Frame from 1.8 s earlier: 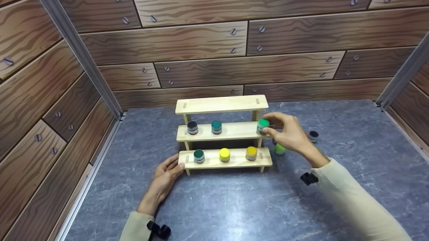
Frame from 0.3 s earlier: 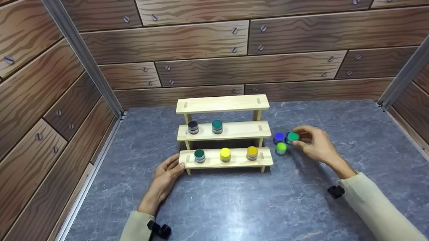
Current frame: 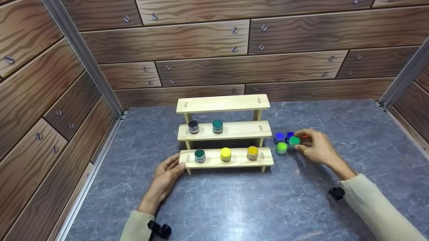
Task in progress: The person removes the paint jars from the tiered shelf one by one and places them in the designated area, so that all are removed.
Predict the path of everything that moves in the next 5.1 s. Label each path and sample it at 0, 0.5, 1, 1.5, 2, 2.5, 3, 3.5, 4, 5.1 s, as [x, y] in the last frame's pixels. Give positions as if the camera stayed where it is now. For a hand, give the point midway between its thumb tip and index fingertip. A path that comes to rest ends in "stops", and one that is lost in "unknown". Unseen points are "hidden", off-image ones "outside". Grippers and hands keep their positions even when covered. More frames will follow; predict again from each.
teal-lidded paint jar: [217, 127] [217, 127] [217, 127] [217, 127] [217, 127] [217, 127] [217, 127] [217, 126] [218, 126] [237, 125]
right hand: [298, 144] [297, 148] [297, 149] [298, 141] [279, 128] [255, 124] [228, 127] [222, 129] [222, 130] [241, 127]

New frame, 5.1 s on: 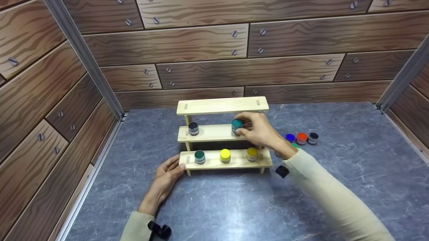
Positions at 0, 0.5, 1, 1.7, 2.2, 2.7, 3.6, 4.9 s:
teal-lidded paint jar: [237, 127] [252, 125] [264, 127] [284, 128] [296, 133] [303, 139] [306, 148] [304, 148]
right hand: [240, 129] [255, 128] [266, 129] [287, 130] [299, 135] [306, 140] [308, 150] [308, 149]

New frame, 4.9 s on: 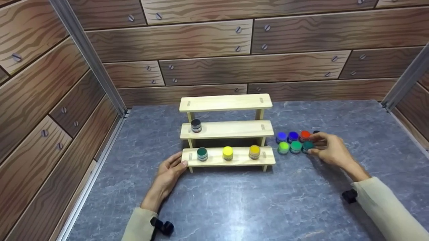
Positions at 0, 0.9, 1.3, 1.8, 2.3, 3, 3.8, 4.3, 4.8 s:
black-lidded paint jar: [196, 125] [196, 125] [196, 125] [196, 125] [196, 125] [204, 127] [237, 122] [258, 117] [284, 115]
right hand: [311, 147] [254, 124] [225, 124] [207, 126] [202, 128] [209, 130] [241, 125] [262, 120] [289, 118]

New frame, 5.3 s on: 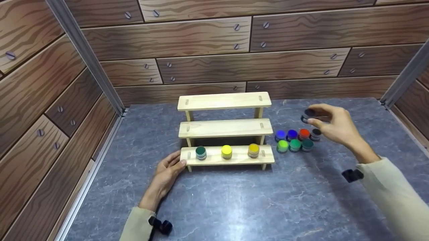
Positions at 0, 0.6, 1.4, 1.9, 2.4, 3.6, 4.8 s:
black-lidded paint jar: [308, 116] [320, 132] [318, 144] [318, 145] hidden [319, 144] [319, 144]
ochre-lidded paint jar: [253, 150] [253, 150] [253, 150] [253, 150] [253, 150] [254, 151] [281, 148]
right hand: [310, 118] [322, 134] [320, 146] [321, 144] [309, 136] [259, 150] [284, 151]

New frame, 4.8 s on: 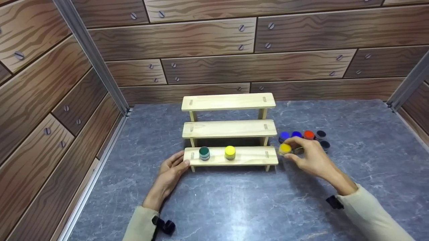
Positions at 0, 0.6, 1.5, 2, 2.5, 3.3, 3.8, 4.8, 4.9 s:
ochre-lidded paint jar: [285, 150] [293, 156] stops
bright yellow paint jar: [230, 153] [230, 153] [230, 153] [230, 153] [230, 153] [230, 153] [230, 153] [236, 151] [240, 151]
right hand: [288, 152] [296, 158] [299, 159] [299, 159] [293, 149] [255, 150] [238, 155] [241, 154] [244, 153]

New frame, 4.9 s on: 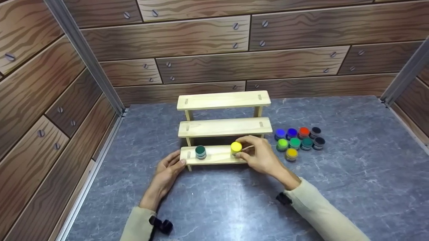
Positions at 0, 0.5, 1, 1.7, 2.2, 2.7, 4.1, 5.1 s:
bright yellow paint jar: [236, 149] [256, 145] [274, 140] [296, 141] [305, 145] [306, 152] [305, 154] hidden
right hand: [240, 151] [259, 148] [278, 143] [299, 143] [308, 148] [310, 154] [309, 154] [264, 145]

